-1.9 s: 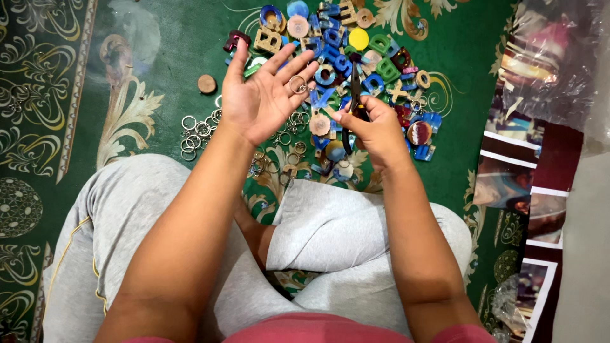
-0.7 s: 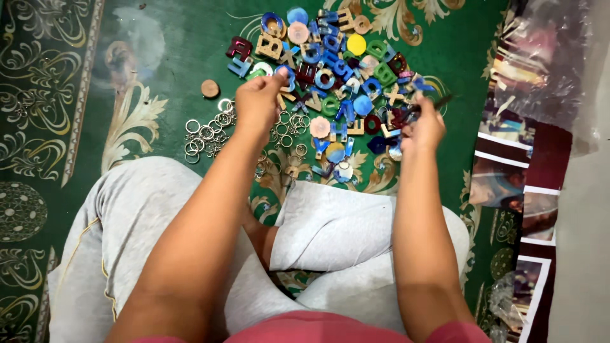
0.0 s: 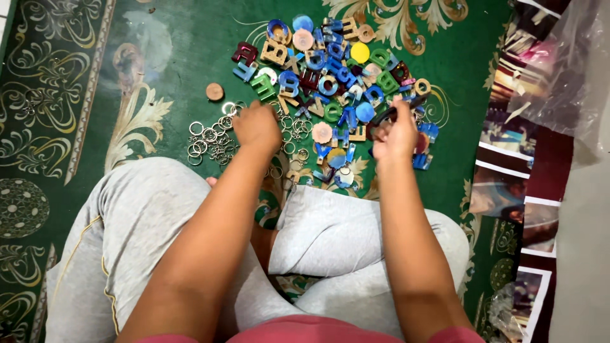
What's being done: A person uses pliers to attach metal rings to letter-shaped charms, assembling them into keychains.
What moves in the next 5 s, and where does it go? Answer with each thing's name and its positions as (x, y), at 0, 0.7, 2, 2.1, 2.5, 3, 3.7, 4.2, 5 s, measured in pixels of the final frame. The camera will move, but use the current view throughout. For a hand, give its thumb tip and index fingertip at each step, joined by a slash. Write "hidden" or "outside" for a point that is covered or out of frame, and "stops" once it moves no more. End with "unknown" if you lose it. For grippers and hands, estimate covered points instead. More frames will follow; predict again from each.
black pliers: (400, 109) (387, 105) (356, 108) (352, 108) (348, 106) (349, 107) (362, 98) (366, 98) (331, 120)
metal key ring with chain: hidden (274, 103) (299, 93) (300, 93) (310, 99) (318, 103) (326, 122) (326, 120) (319, 98)
left hand: (276, 121)/(274, 122) (277, 105)/(278, 109) (295, 88)/(298, 97) (297, 89)/(301, 97) (307, 94)/(313, 102) (308, 102)/(311, 100) (333, 112)/(334, 104) (331, 107)/(336, 103) (319, 83)/(322, 91)
right hand: (394, 99)/(394, 109) (380, 93)/(378, 105) (343, 108)/(350, 113) (334, 111)/(343, 112) (323, 115)/(334, 111) (332, 116)/(336, 111) (337, 109)/(349, 110) (351, 102)/(356, 101) (327, 143)/(328, 135)

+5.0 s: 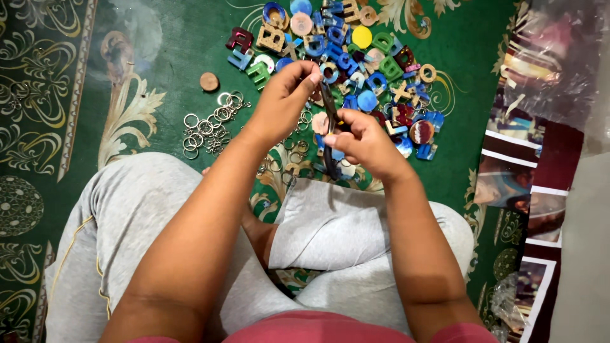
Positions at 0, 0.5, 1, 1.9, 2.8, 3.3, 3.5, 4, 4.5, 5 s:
black pliers: (330, 114) (332, 113) (334, 113) (346, 131) (343, 132) (341, 125) (340, 122) (354, 111) stops
metal key ring with chain: (316, 91) (316, 91) (318, 92) hidden hidden hidden hidden (339, 98) stops
left hand: (317, 75)/(320, 83) (317, 73)/(322, 82) (319, 76)/(323, 81) (326, 89)/(329, 95) (324, 98)/(313, 113) (322, 95)/(313, 118) (315, 98)/(307, 116) (275, 110)/(283, 103) (282, 109)/(283, 107) (287, 94)/(286, 91)
right hand: (326, 139)/(327, 130) (325, 133)/(327, 129) (323, 138)/(329, 130) (336, 158)/(339, 151) (334, 158)/(337, 153) (333, 146)/(340, 143) (334, 140)/(341, 141) (346, 139)/(349, 133) stops

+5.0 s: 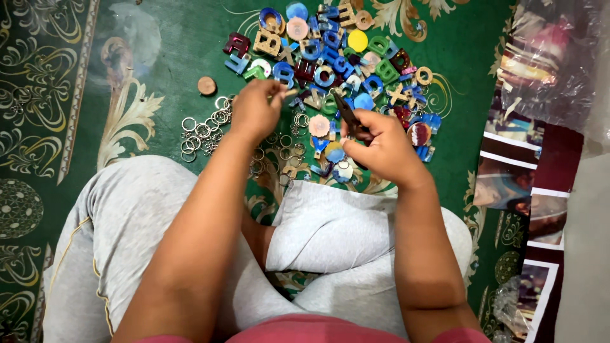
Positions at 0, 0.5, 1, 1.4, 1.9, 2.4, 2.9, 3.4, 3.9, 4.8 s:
blue and gold V letter charm: (289, 94) (287, 104) (290, 97) (303, 78) (321, 93) (323, 98) (322, 100) (318, 84) (313, 92) hidden
left hand: (285, 98)/(283, 94) (286, 117)/(288, 101) (286, 104)/(287, 99) (293, 70)/(307, 71) (311, 78)/(327, 81) (316, 80)/(332, 84) (316, 84)/(331, 89) (327, 96)/(330, 71) (324, 87)/(323, 88) (328, 87)/(329, 96)
right hand: (343, 145)/(343, 139) (342, 145)/(343, 139) (341, 146)/(342, 140) (346, 146)/(345, 144) (350, 146)/(348, 143) (350, 146)/(347, 139) (356, 149)/(352, 142) (352, 138)/(350, 137) (346, 139)/(345, 138) (332, 144)/(352, 138)

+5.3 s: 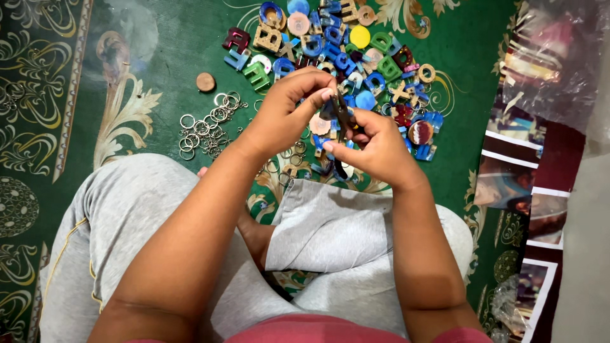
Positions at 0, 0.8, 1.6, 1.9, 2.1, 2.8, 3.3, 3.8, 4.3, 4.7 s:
black pliers: (341, 118) (342, 118) (343, 117) (338, 119) (335, 117) (338, 117) (340, 111) (335, 115) (346, 110) (358, 96)
blue and gold V letter charm: hidden hidden (314, 96) (311, 97) (309, 96) (306, 94) (304, 92) (319, 122) (327, 109) (338, 99)
left hand: (331, 90)/(339, 92) (329, 88)/(337, 91) (329, 96)/(332, 86) (326, 92)/(329, 87) (320, 89)/(327, 87) (326, 90)/(327, 91) (313, 83)/(316, 79) (320, 106)/(321, 110) (323, 121)/(324, 107) (333, 108)/(333, 101)
right hand: (329, 145)/(346, 140) (333, 137)/(342, 143) (334, 134)/(341, 143) (332, 138)/(336, 145) (346, 123)/(336, 133) (321, 135)/(336, 136) (330, 112)/(330, 117) (323, 123)/(325, 120) (336, 112)/(336, 112) (345, 102)/(347, 99)

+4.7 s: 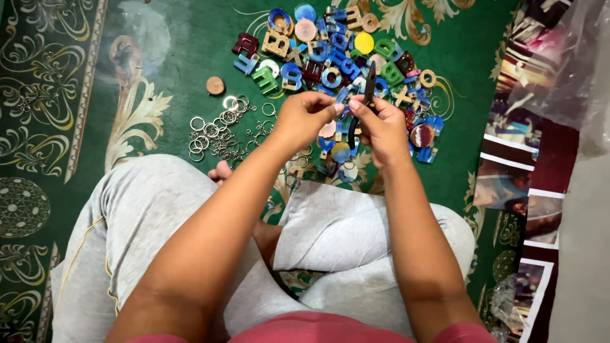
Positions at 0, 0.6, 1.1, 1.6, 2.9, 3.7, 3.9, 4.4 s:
black pliers: (364, 98) (394, 88) (392, 88) (391, 87) (392, 86) (388, 90) stops
blue and gold V letter charm: (344, 100) (360, 102) (356, 108) (353, 109) (356, 108) (352, 105) stops
left hand: (339, 109)/(339, 102) (357, 112)/(356, 100) (359, 129)/(356, 101) (356, 129)/(354, 105) (349, 104)/(354, 113) (342, 100)/(352, 102) (338, 98)/(349, 104) (351, 108)/(347, 100)
right hand: (352, 103)/(353, 100) (374, 91)/(377, 87) (374, 91)/(374, 93) (369, 94)/(369, 95) (368, 93)/(369, 93) (367, 94)/(369, 92) (363, 97)/(366, 95) (363, 95)/(370, 91)

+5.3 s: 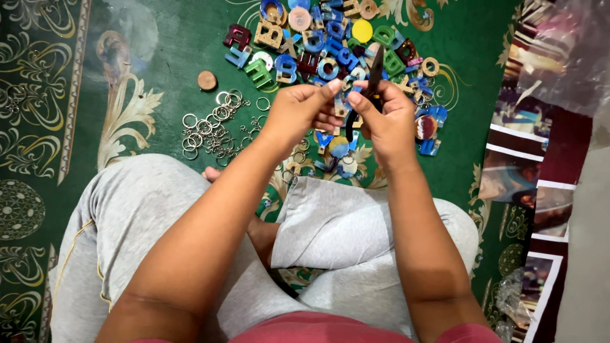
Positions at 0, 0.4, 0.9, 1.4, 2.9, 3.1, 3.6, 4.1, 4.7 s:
black pliers: (372, 86) (349, 117) (371, 89) (371, 90) (387, 97) (374, 92) (431, 106) (374, 100) (366, 105)
blue and gold V letter charm: (347, 94) (345, 103) (342, 95) (341, 95) (350, 101) (343, 96) (416, 101) hidden hidden
left hand: (337, 85)/(337, 101) (338, 81)/(342, 91) (328, 72)/(323, 89) (325, 71)/(319, 90) (349, 114)/(351, 110) (341, 107)/(342, 110) (292, 107)/(281, 107) (281, 85)/(273, 103) (267, 100)/(268, 104)
right hand: (353, 95)/(356, 84) (349, 107)/(344, 116) (356, 91)/(365, 100) (355, 92)/(367, 104) (362, 108)/(370, 104) (352, 99)/(360, 95) (419, 106)/(427, 104) (368, 101)/(370, 101) (364, 103)/(345, 93)

